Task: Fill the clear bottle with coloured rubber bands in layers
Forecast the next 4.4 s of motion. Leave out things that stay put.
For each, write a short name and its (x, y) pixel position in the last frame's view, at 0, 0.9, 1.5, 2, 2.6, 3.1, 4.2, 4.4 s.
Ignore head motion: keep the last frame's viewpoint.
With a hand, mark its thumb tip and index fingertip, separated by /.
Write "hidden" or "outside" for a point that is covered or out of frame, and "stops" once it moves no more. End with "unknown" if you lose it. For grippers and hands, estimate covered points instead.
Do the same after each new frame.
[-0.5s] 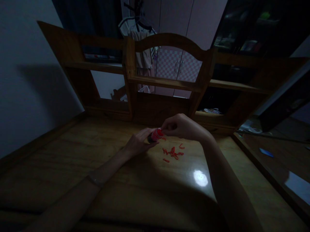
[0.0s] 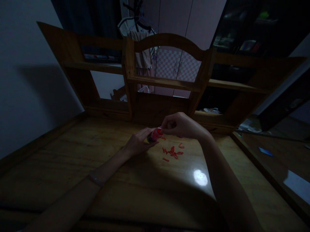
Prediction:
right hand: (162, 132)/(164, 131) (166, 131)/(163, 130) (166, 131)/(164, 131) (165, 131)/(163, 131) (164, 128)/(161, 129) (165, 136)/(159, 139) (169, 132)/(163, 135) (168, 131)/(164, 134)

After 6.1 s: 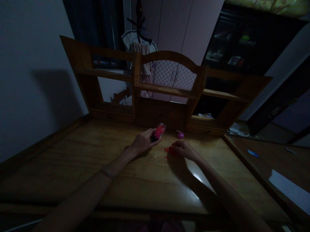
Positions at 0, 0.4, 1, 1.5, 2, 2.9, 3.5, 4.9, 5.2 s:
clear bottle: (159, 132) (159, 132) (159, 132) (159, 134) (160, 138) stops
second bunch of red rubber bands: (171, 150) (172, 150) (168, 147) (169, 139) (168, 127) (164, 129) stops
left hand: (160, 141)/(158, 131) (160, 140)/(158, 131) (160, 141)/(158, 131) (160, 142)/(159, 133) (161, 146)/(161, 137) stops
right hand: (173, 147)/(171, 147) (169, 161)/(169, 149) (168, 154)/(166, 151) (170, 141)/(168, 140) (170, 128)/(168, 127) (164, 128)/(163, 128) (165, 130)/(165, 130) stops

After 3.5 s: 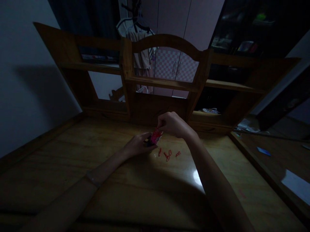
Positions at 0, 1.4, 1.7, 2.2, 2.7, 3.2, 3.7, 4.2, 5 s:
right hand: (160, 130)/(160, 129) (161, 128)/(160, 130) (161, 130)/(160, 130) (163, 129)/(162, 129) (165, 126)/(163, 127) (165, 124)/(164, 125) (166, 122)/(165, 122) (165, 125)/(163, 125) (163, 129)/(160, 130)

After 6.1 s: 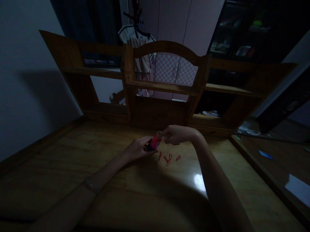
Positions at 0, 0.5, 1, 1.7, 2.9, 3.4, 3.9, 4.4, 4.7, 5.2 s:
right hand: (169, 141)/(159, 143) (172, 137)/(160, 138) (174, 137)/(162, 137) (170, 137)/(161, 139) (167, 139)/(160, 141) (165, 139)/(160, 140) (179, 135)/(174, 133) (183, 161)/(179, 159) (177, 156)/(174, 154) (167, 153)/(172, 155)

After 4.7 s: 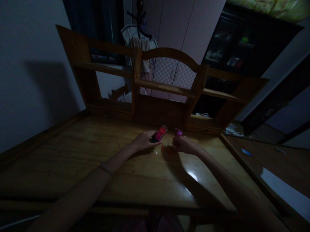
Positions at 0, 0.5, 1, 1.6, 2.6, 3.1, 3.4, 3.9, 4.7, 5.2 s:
third bunch of red rubber bands: (175, 146) (170, 146) (166, 148) (172, 147) (168, 149) (173, 143) (169, 126) (165, 132) (163, 134) (164, 131)
right hand: (177, 149)/(174, 147) (168, 146)/(172, 148) (167, 151)/(168, 151) (176, 153)/(174, 151) (174, 158)/(169, 154) (177, 148)/(174, 147) (170, 126)/(171, 124) (167, 131)/(165, 131) (168, 133)/(168, 137) (171, 127)/(168, 129)

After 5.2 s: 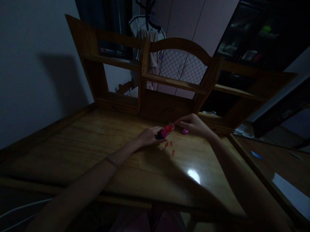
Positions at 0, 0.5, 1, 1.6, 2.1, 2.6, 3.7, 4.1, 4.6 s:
fourth bunch of red rubber bands: (168, 144) (168, 144) (171, 140) (170, 139) hidden hidden (169, 142) (170, 143) (174, 142)
right hand: (178, 124)/(174, 126) (183, 125)/(183, 130) (173, 144)/(170, 143) (169, 142)/(172, 142) unknown

